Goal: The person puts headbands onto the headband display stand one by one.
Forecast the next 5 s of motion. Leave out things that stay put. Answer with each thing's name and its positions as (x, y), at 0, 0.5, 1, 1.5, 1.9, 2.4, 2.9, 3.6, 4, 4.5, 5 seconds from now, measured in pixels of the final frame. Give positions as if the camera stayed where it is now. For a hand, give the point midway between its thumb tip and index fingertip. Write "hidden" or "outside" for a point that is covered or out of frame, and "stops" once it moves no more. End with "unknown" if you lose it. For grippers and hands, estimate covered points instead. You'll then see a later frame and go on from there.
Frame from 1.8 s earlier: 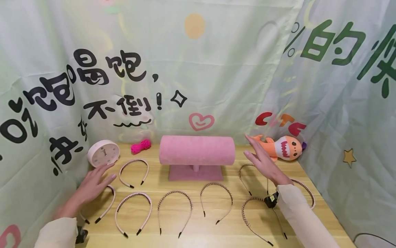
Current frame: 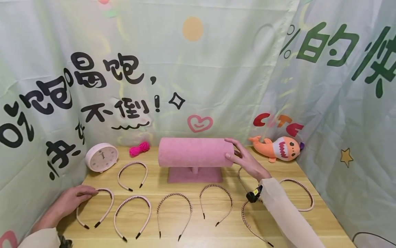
pink toothed headband: (95, 206) (94, 204) (93, 201) (92, 199) (91, 198) (92, 194) (94, 189) (109, 174) (125, 167) (142, 154) (150, 152)
left hand: (96, 195) (91, 194) (87, 190) (84, 188) (82, 190) (83, 187) (84, 180) (100, 163) (119, 154) (137, 143) (150, 142)

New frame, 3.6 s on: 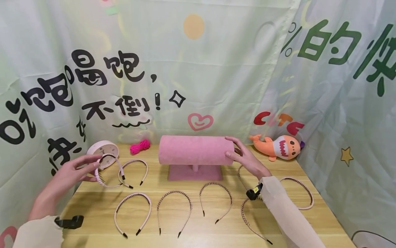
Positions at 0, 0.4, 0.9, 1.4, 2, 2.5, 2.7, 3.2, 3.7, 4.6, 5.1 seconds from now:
pink toothed headband: (110, 171) (125, 164) (142, 152) (150, 150) (158, 149) (162, 149) (162, 149) (162, 149) (168, 149) (183, 149) (189, 150)
left hand: (101, 160) (119, 152) (138, 141) (151, 140) (161, 138) (165, 138) (163, 137) (164, 141) (170, 141) (186, 141) (193, 141)

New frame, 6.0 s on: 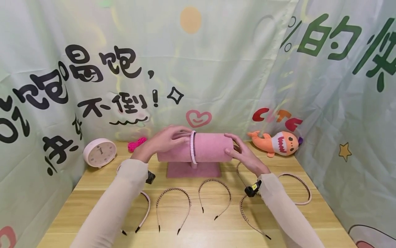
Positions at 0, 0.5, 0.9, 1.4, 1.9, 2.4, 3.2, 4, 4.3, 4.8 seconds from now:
pink toothed headband: (134, 211) (134, 211) (134, 211) (134, 211) (134, 211) (131, 211) (126, 212) (122, 209) (121, 205) (119, 200)
left hand: (193, 136) (156, 139) (139, 158) (131, 182) (133, 195) (135, 198) (126, 198) (116, 198) (112, 195) (109, 188)

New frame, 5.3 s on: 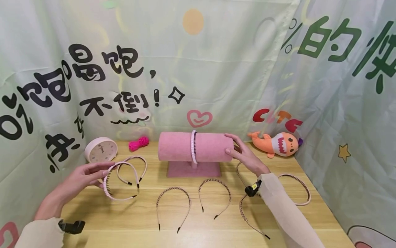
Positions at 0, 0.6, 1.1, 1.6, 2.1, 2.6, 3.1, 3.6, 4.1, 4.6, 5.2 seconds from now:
pink toothed headband: (121, 181) (139, 156) (152, 148) (159, 146) (161, 146) (161, 146) (166, 146) (176, 146) (184, 146) stops
left hand: (113, 168) (132, 144) (149, 137) (159, 135) (162, 134) (162, 138) (169, 138) (179, 138) (187, 139) (190, 138) (178, 133)

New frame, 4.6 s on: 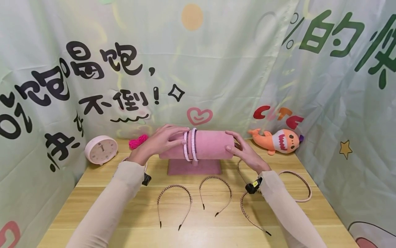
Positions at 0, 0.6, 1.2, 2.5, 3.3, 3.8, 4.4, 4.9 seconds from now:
pink toothed headband: (141, 168) (141, 168) (141, 168) (130, 168) (127, 171) (127, 173) stops
left hand: (190, 136) (178, 131) (145, 138) (130, 160) (122, 164) (122, 166) (122, 171) (121, 167)

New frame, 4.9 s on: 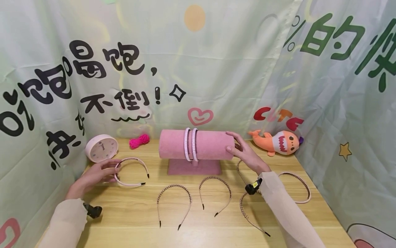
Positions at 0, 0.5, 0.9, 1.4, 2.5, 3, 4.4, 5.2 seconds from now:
pink toothed headband: (132, 172) (131, 171) (132, 168) (135, 162) (150, 144) (155, 144) (163, 144) (165, 144)
left hand: (122, 166) (121, 160) (123, 156) (129, 150) (146, 133) (153, 132) (165, 131) (168, 134)

